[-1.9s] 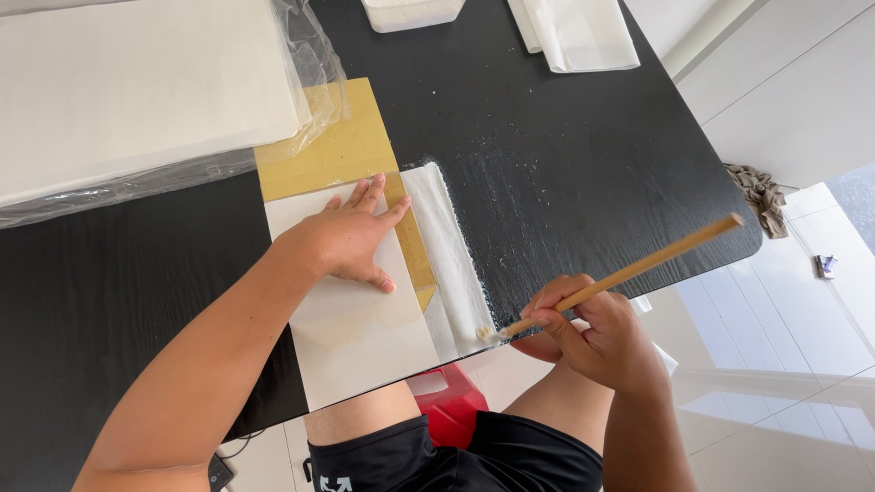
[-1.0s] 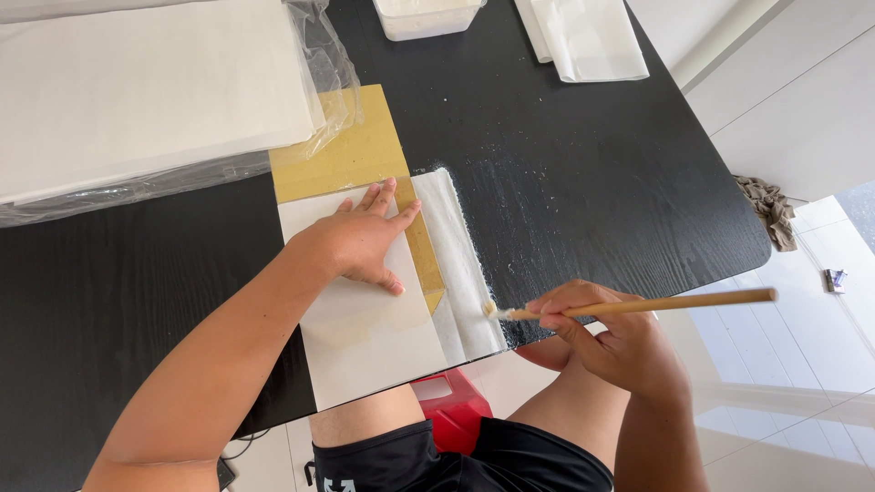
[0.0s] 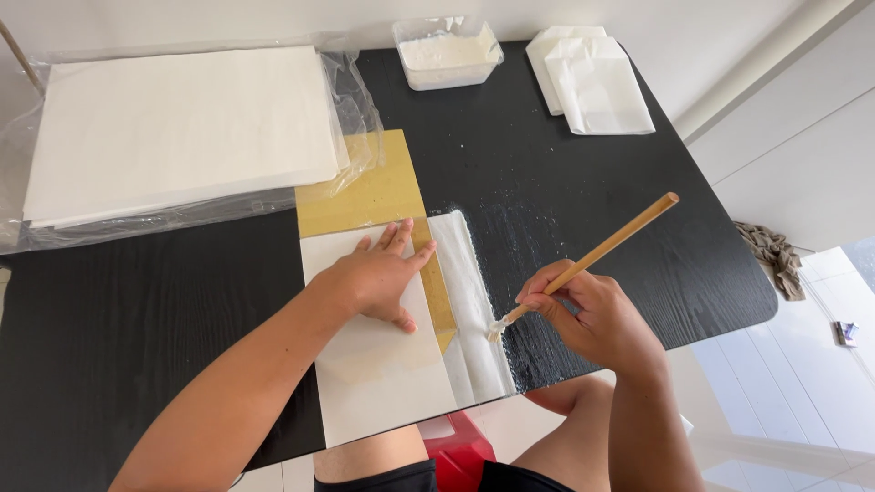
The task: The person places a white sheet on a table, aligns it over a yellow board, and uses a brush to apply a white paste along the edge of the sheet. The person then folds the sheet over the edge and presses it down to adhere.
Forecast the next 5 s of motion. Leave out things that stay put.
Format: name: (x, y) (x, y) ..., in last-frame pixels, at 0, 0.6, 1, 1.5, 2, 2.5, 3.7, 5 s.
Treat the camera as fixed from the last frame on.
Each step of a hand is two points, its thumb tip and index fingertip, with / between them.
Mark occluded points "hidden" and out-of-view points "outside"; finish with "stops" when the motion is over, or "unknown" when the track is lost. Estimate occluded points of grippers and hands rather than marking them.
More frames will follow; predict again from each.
wooden-handled paste brush: (582, 265) (543, 193) (530, 190) (559, 242) (565, 273) (607, 291) (630, 297) (545, 171)
right hand: (527, 305)/(528, 293) (494, 220)/(497, 217) (482, 196)/(485, 198) (501, 251)/(505, 254) (522, 320)/(525, 313) (550, 340)/(552, 333) (567, 338)/(562, 336) (491, 193)/(496, 197)

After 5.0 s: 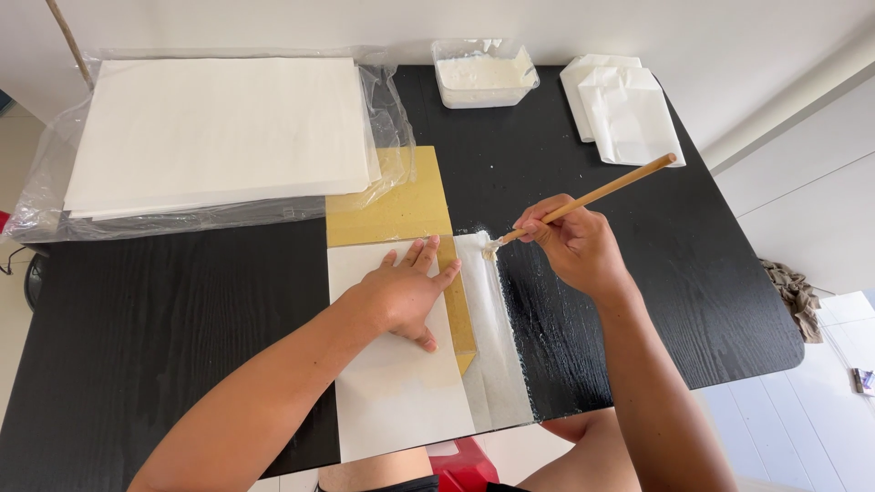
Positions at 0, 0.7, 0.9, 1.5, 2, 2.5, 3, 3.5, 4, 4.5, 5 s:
wooden-handled paste brush: (580, 202) (592, 245) (604, 269) (607, 330) (676, 276) (614, 65) (570, 64) (551, 99) stops
left hand: (430, 348)/(459, 267) (431, 350)/(458, 269) (431, 350)/(459, 269) (431, 351)/(459, 269) (431, 351)/(460, 268) (428, 349)/(458, 268) (424, 356)/(455, 265) (425, 348)/(456, 268) (430, 352)/(460, 269) (409, 355)/(388, 268) (409, 363)/(387, 268)
right hand: (523, 220)/(528, 223) (532, 247)/(535, 254) (542, 278)/(543, 283) (552, 362)/(549, 361) (607, 306)/(597, 299) (570, 64)/(576, 58) (540, 63)/(544, 59) (540, 124)/(574, 97) (499, 220)/(483, 223) (471, 230)/(460, 229) (451, 227)/(457, 228)

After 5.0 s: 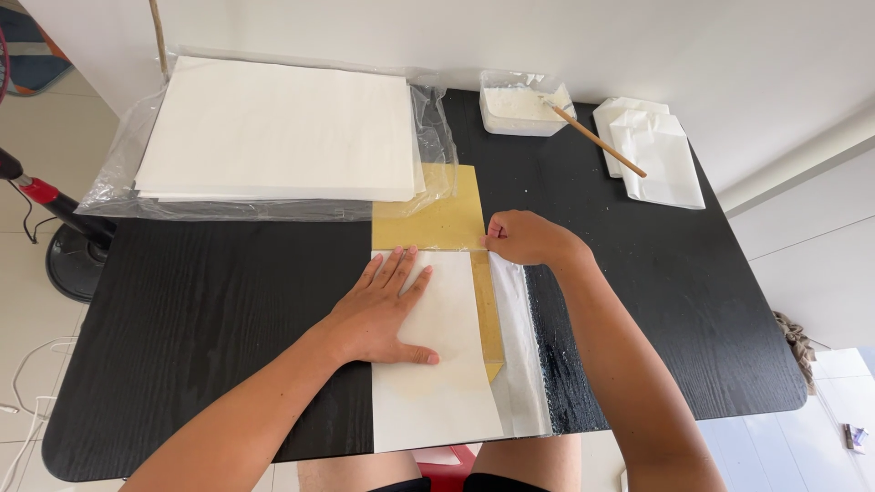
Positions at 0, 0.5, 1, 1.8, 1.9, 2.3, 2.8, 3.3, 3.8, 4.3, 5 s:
left hand: (447, 364)/(428, 274) (445, 363)/(426, 276) (443, 362)/(427, 275) (463, 387)/(459, 310) (466, 387)/(463, 308) (465, 383)/(466, 308) (466, 383)/(459, 293) (461, 391)/(475, 296) (460, 392)/(472, 300) (466, 390)/(464, 279) (457, 366)/(435, 309)
right hand: (489, 242)/(492, 244) (477, 242)/(493, 245) (471, 225)/(493, 249) (574, 284)/(520, 276) (573, 287)/(520, 275) (577, 292)/(519, 267) (560, 289)/(506, 269) (529, 284)/(485, 271) (533, 336)/(491, 302) (519, 306)/(499, 279) (468, 316)/(477, 276)

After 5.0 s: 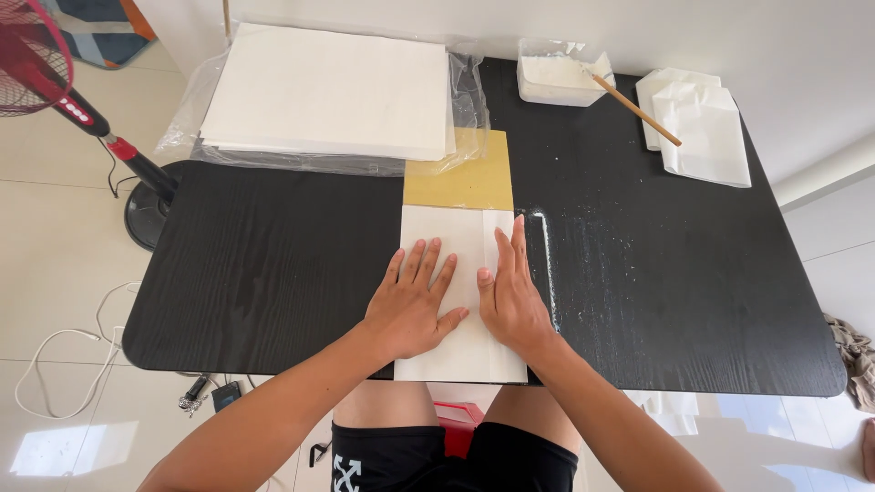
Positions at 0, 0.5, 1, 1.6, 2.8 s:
left hand: (468, 311)/(453, 261) (474, 388)/(457, 308) (461, 400)/(452, 320) (467, 387)/(452, 320) (434, 359)/(443, 321)
right hand: (481, 264)/(495, 231) (461, 297)/(489, 258) (447, 349)/(478, 294) (449, 270)/(481, 223) (499, 365)/(488, 306)

